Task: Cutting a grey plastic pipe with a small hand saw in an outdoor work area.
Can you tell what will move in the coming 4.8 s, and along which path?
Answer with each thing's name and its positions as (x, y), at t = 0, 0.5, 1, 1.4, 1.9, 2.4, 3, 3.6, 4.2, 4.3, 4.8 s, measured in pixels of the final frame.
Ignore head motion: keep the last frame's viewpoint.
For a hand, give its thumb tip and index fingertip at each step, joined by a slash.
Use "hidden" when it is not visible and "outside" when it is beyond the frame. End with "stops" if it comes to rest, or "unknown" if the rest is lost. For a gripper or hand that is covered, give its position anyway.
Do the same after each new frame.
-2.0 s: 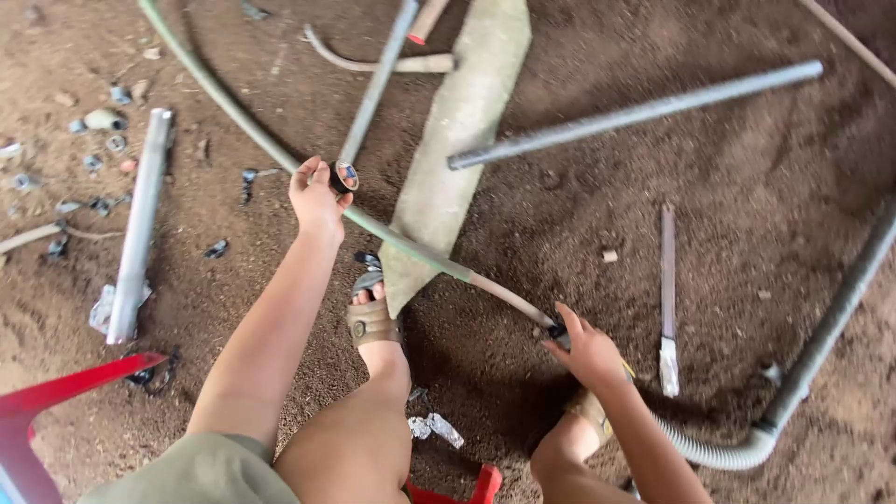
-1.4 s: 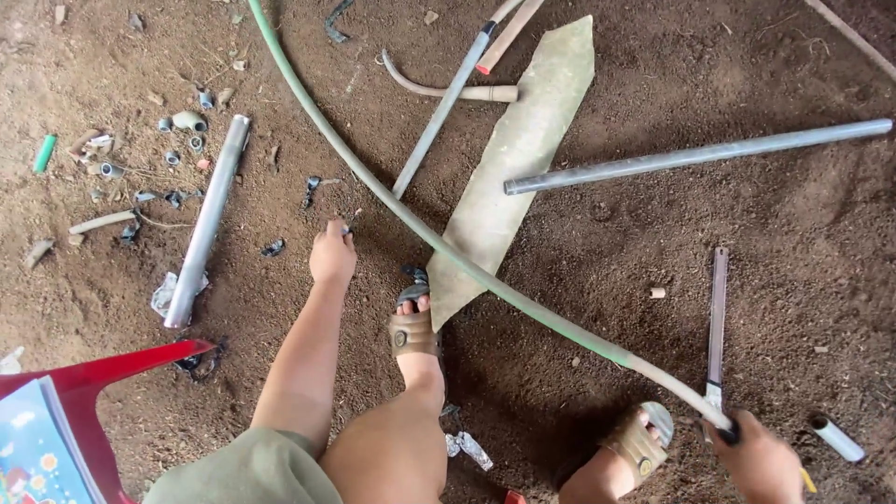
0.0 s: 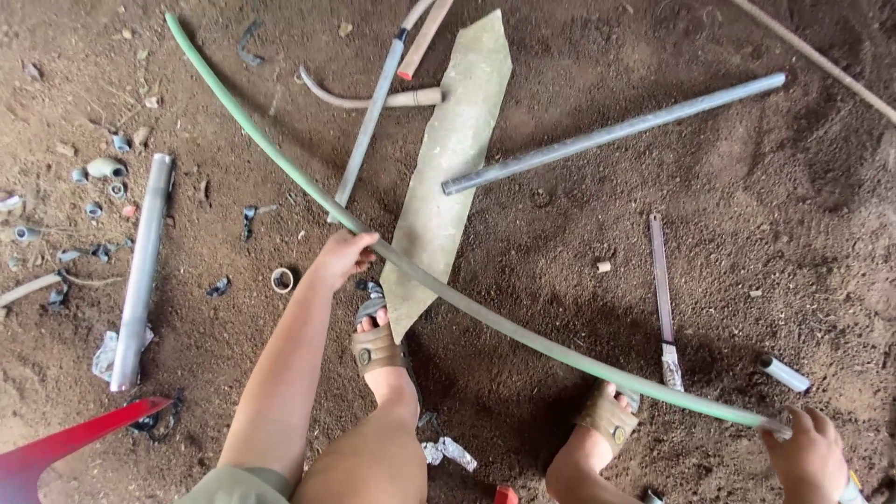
long green hose: (441, 290) (477, 288) (514, 302) (519, 313) (457, 327) (487, 335) (490, 339) (489, 347) (456, 302) (467, 297) (490, 322)
left hand: (379, 240)/(380, 246) (460, 258)/(450, 255) (520, 292)/(507, 293) (423, 221)/(439, 234) (373, 217)/(387, 232) (399, 200)/(417, 217) (360, 224)/(401, 228) (371, 224)/(402, 238) (407, 225)/(433, 239) (430, 237)/(458, 252) (435, 250)/(458, 267)
right hand: (758, 427)/(790, 403) (689, 452)/(705, 385) (548, 358)/(562, 337) (577, 378)/(588, 365) (541, 422)/(563, 418) (544, 406)/(568, 403) (550, 404)/(570, 399) (548, 413)/(567, 408) (505, 398)/(510, 360) (505, 373)/(507, 343) (518, 372)/(525, 379)

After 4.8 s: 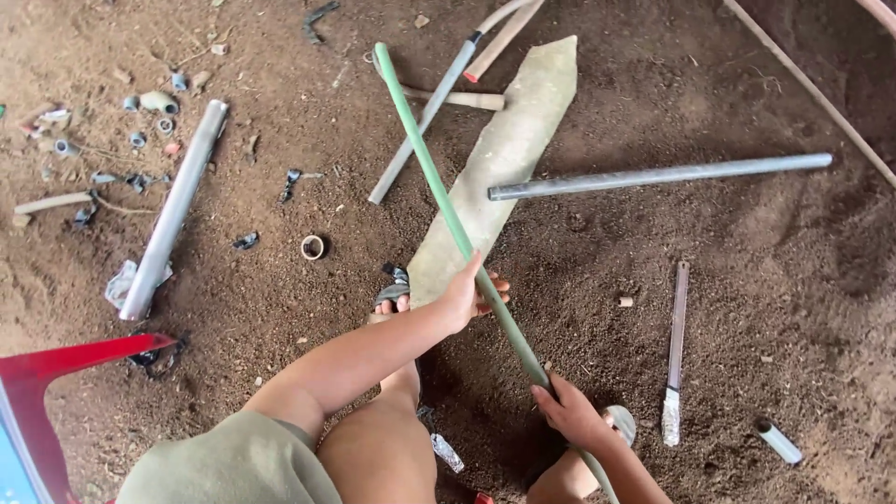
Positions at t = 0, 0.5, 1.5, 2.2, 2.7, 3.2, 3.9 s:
long green hose: (515, 336) (496, 343) hidden (472, 292) (532, 288) (653, 290) (681, 294)
left hand: (476, 254)/(496, 275) (468, 260)/(475, 269) (403, 155)/(440, 171) (391, 163)/(414, 183) (436, 150)/(443, 168) (410, 192)/(446, 223) (436, 225)/(436, 233)
right hand: (531, 392)/(537, 400) (535, 419)/(532, 389) unknown

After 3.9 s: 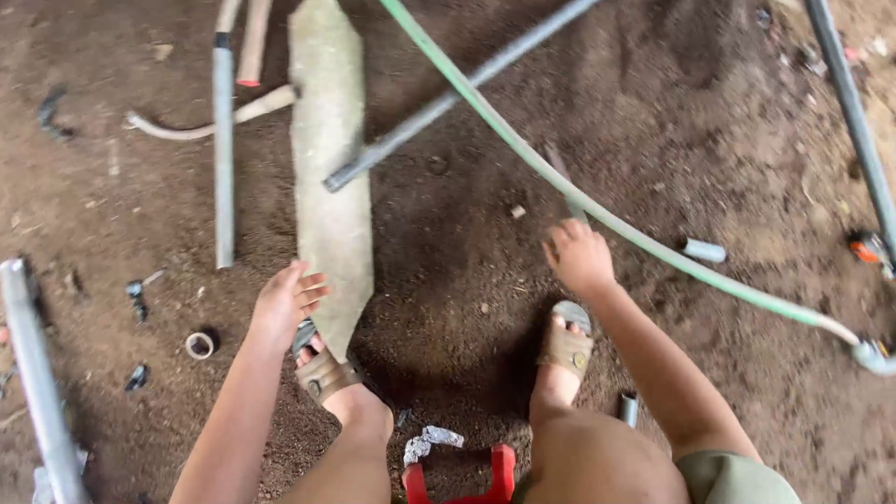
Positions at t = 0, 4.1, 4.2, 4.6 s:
hacksaw blade with wrapped handle: (567, 189) (526, 256) (522, 257) (496, 204)
right hand: (546, 243)/(553, 235) (563, 328)/(568, 317) (570, 339)/(574, 328) (569, 265)/(571, 261)

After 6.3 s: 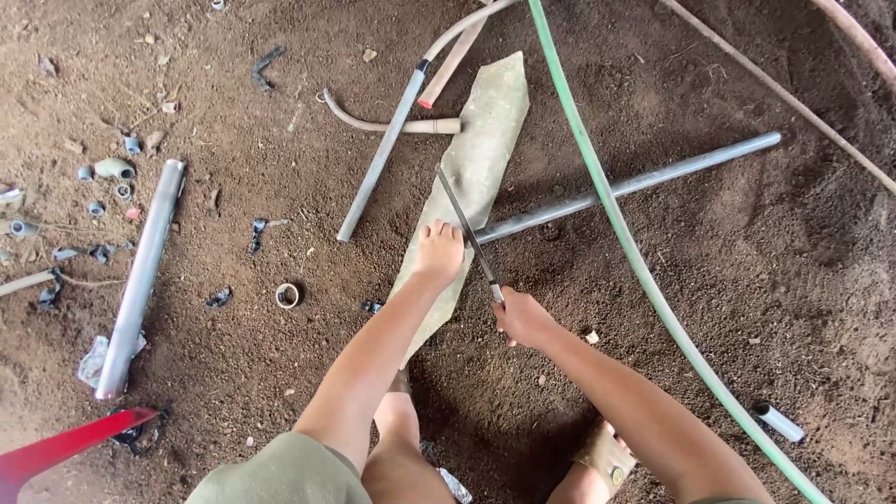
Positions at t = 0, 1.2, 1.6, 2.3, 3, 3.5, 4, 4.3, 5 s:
hacksaw blade with wrapped handle: (470, 235) (445, 248) (450, 254) (450, 258) (453, 256) (450, 254) (478, 300) (450, 253) (455, 257)
straight grey plastic pipe: (612, 192) (597, 198) stops
left hand: (458, 242)/(455, 239) (441, 261)/(435, 252) stops
right hand: (496, 312)/(498, 312) (471, 320)/(475, 308) (479, 330)/(481, 328) (477, 334)/(480, 337) (473, 326)/(478, 333) (473, 329)/(475, 332) (509, 374)/(513, 387) (473, 319)/(479, 327) (479, 318)/(482, 333)

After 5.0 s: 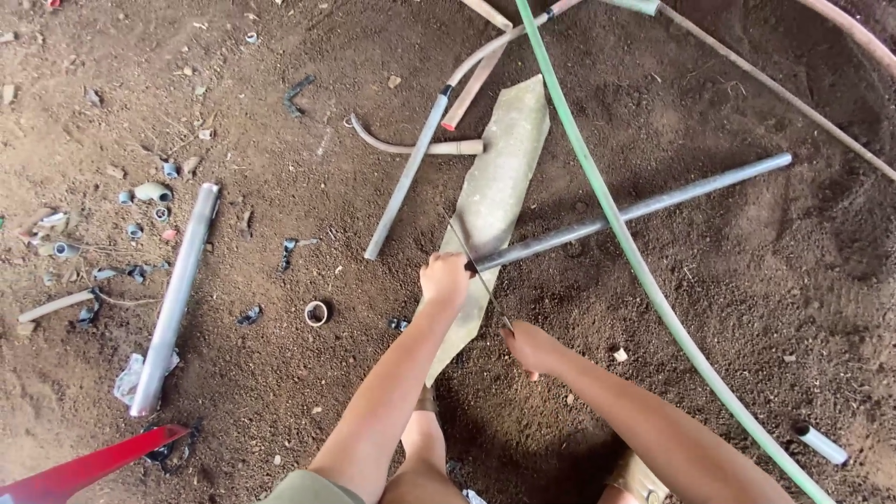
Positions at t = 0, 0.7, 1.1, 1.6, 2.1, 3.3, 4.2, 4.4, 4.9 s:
hacksaw blade with wrapped handle: (480, 276) (483, 279) (509, 322) (485, 282) (498, 302) (485, 281) (484, 287) (500, 307) (475, 272)
right hand: (506, 337)/(508, 352) (505, 334)/(516, 359) (539, 390)/(549, 414) (514, 346)/(516, 361) (525, 371)/(536, 397) (516, 341)/(511, 354) (512, 353)/(518, 378) (529, 368)/(538, 396) (503, 333)/(508, 357)

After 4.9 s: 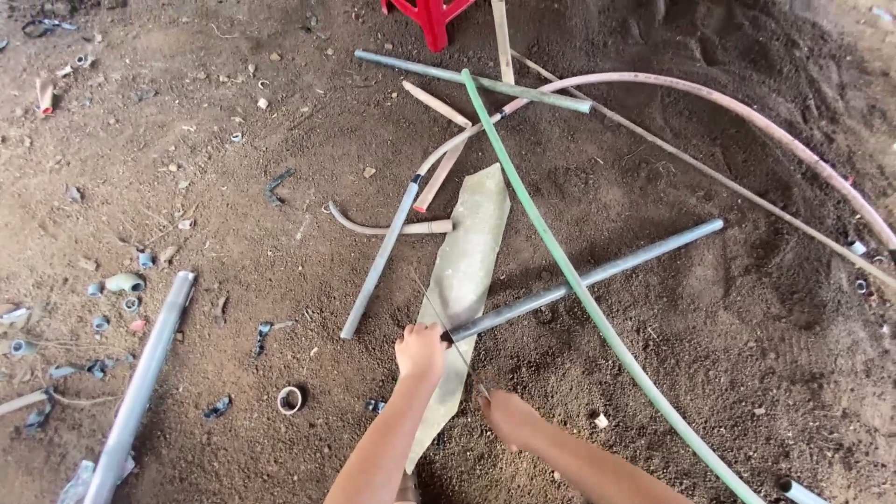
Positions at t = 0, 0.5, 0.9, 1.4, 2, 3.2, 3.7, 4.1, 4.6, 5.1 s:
hacksaw blade with wrapped handle: (452, 342) (457, 350) (473, 378) (447, 335) (447, 334) (477, 381) (455, 350) (471, 366) (464, 360) (452, 342)
right hand: (484, 402)/(490, 427) (489, 412)/(496, 436) (503, 445)/(517, 467) (473, 392)/(481, 413) (473, 393)/(482, 414) (511, 446)/(524, 470) (477, 405)/(487, 430) (501, 430)/(525, 467) (491, 420)/(504, 450) (481, 403)/(492, 421)

